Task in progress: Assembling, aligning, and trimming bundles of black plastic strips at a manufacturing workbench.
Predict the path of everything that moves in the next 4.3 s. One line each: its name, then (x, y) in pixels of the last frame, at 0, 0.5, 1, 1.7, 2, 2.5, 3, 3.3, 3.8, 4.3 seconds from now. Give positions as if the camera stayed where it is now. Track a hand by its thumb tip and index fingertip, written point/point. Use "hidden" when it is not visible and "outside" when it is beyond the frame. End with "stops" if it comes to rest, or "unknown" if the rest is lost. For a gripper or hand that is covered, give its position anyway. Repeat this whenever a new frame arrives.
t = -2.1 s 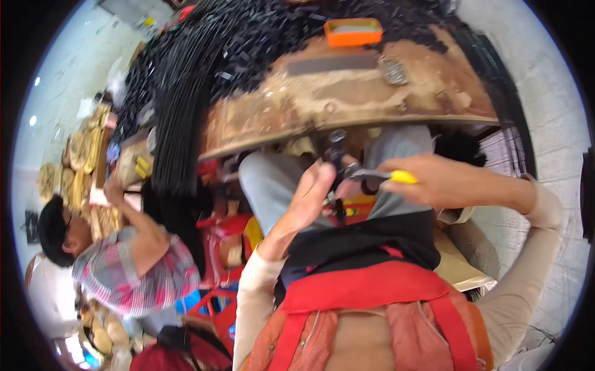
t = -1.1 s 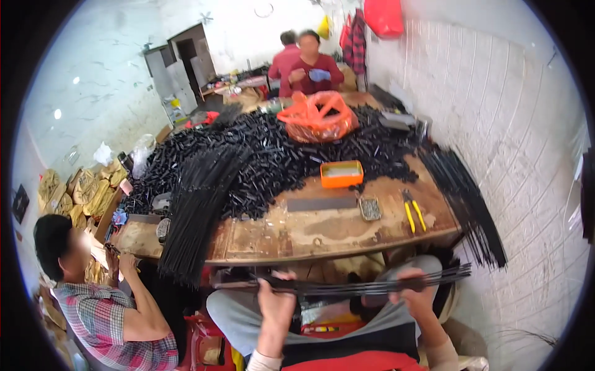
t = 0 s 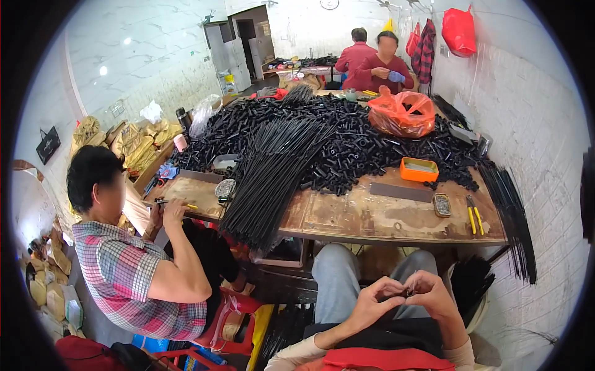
wired bundle of black ribs: (405, 299) (408, 275) (416, 293) (423, 284) (421, 274) (427, 273) (421, 260) (429, 257) (418, 246) (412, 257)
left hand: (400, 300)/(400, 287) (408, 281)/(406, 275) (416, 286)/(411, 282) (428, 272)/(418, 267) (423, 266)/(420, 255) (432, 268)/(433, 262) (422, 248)/(423, 243) (427, 250)/(429, 245) (413, 237)/(411, 234) (409, 249)/(410, 244)
right hand: (405, 304)/(408, 287) (414, 284)/(419, 272) (421, 286)/(430, 278) (436, 277)/(441, 266) (435, 263)/(442, 252) (442, 262)/(451, 255) (518, 237)/(514, 239) (548, 254)/(547, 256) (476, 199)/(477, 197) (467, 191)/(470, 186)

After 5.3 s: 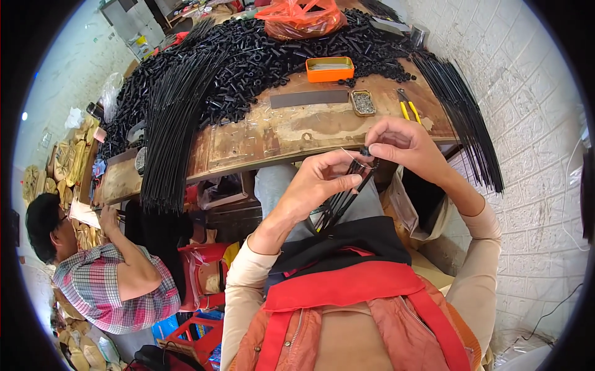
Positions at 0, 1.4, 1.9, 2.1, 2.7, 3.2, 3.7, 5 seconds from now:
wired bundle of black ribs: (344, 197) (350, 184) (353, 185) (356, 184) (357, 190) (311, 178) (300, 169) (277, 185)
black plastic ring cap: (365, 151) (368, 146) (372, 144) (373, 147) (374, 156) (290, 133) (276, 116) (252, 145)
left hand: (358, 180)/(366, 160) (363, 167)/(365, 155) (361, 161)/(363, 153) (361, 161)/(365, 155) (361, 161)/(367, 159) (306, 153)/(288, 130) (281, 128)/(277, 111) (261, 150)/(263, 138)
right hand: (376, 149)/(371, 147) (379, 146)/(372, 140) (378, 156)/(380, 142) (379, 159)/(380, 145) (377, 165)/(374, 150) (330, 153)/(324, 139) (300, 173)/(298, 168) (278, 186)/(281, 183)

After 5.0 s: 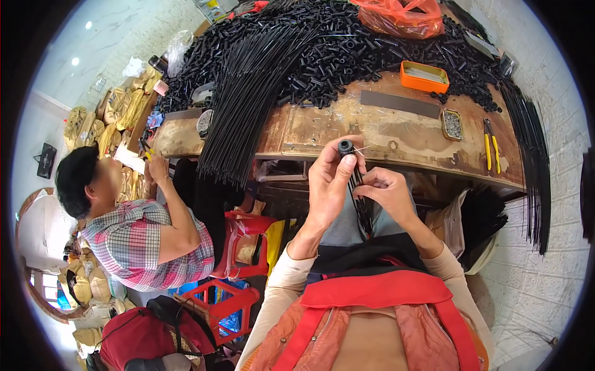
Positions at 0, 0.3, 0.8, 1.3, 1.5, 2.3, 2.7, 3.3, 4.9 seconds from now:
yellow-handled cutting pliers: (491, 145) (491, 145) (491, 145) (497, 139) (488, 173) (429, 209) (444, 202) (441, 222) (427, 205)
wired bundle of black ribs: (359, 193) (373, 201) (415, 195) (418, 194) (407, 204) (385, 221) (395, 213) (399, 213) (390, 211)
black plastic ring cap: (346, 147) (364, 154) (407, 160) (412, 163) (395, 176) (386, 204) (394, 193) (399, 196) (384, 187)
left hand: (356, 156)/(359, 142) (375, 161)/(372, 138) (418, 170)/(412, 164) (423, 170)/(423, 160) (405, 182)/(412, 173) (398, 217)/(410, 190) (403, 210)/(416, 186) (412, 209)/(416, 195) (399, 198)/(390, 192)
right hand: (357, 191)/(360, 188) (368, 192)/(372, 192) (479, 169)/(483, 165) (492, 146)/(496, 149) (477, 168)/(469, 172) (436, 224)/(435, 200) (446, 211)/(449, 188) (436, 241)/(427, 226) (422, 215)/(418, 222)

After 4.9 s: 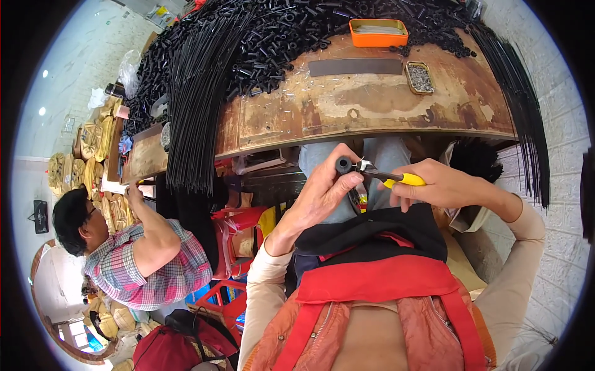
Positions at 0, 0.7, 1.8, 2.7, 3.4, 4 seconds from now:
yellow-handled cutting pliers: (395, 178) (436, 126) (424, 47) (414, 124) (411, 143) (398, 166)
wired bundle of black ribs: (355, 191) (347, 162) (366, 173) (356, 181) (359, 181) (350, 181)
black plastic ring cap: (343, 165) (312, 125) (363, 142) (358, 139) (366, 143) (350, 140)
left hand: (361, 176)/(354, 169) (314, 131)/(332, 110) (368, 145)/(383, 135) (351, 144)/(372, 123) (362, 150)/(381, 127) (345, 145)/(373, 143)
right hand: (393, 189)/(393, 196) (429, 128)/(430, 121) (422, 68)/(425, 67) (383, 149)/(381, 139) (386, 148)/(385, 132) (402, 179)/(408, 174)

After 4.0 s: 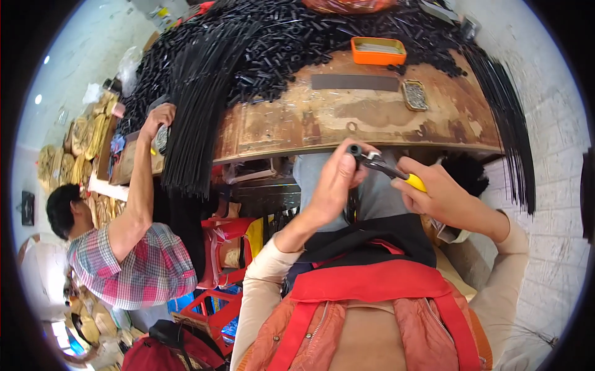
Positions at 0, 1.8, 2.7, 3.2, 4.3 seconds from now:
yellow-handled cutting pliers: (400, 173) (467, 111) (466, 117) stops
wired bundle of black ribs: (352, 188) (224, 137) (281, 237) (288, 257) hidden
left hand: (350, 155)/(374, 154) (264, 172)/(279, 151) (295, 247)/(293, 245) (305, 269)/(305, 270) (325, 264)/(323, 260)
right hand: (399, 188)/(404, 184) (472, 110)/(475, 101) (474, 107)/(472, 98) (443, 178)/(430, 174) (428, 200)/(423, 200)

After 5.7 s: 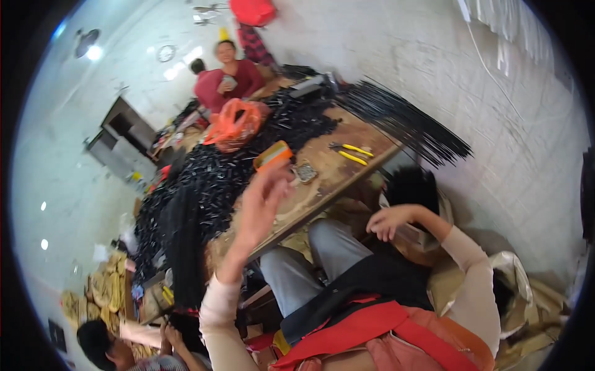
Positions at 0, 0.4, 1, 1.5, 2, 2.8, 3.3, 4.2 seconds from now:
loose bundle of long black ribs: hidden hidden (403, 119) (400, 98) (345, 76) (203, 194) (223, 219) (236, 208)
left hand: (286, 185)/(287, 164) (314, 271)/(320, 263) (329, 255)/(334, 248) (330, 250)/(336, 243) (311, 241)/(322, 231) (216, 230)/(233, 225) (225, 221)/(240, 208) (232, 209)/(251, 200)
right hand: (372, 229)/(369, 233) (387, 138)/(387, 136) (390, 131)/(394, 130) (389, 97)/(395, 96) (317, 60)/(322, 69) (178, 113)/(182, 132) (196, 172)/(198, 186) (212, 177)/(206, 185)

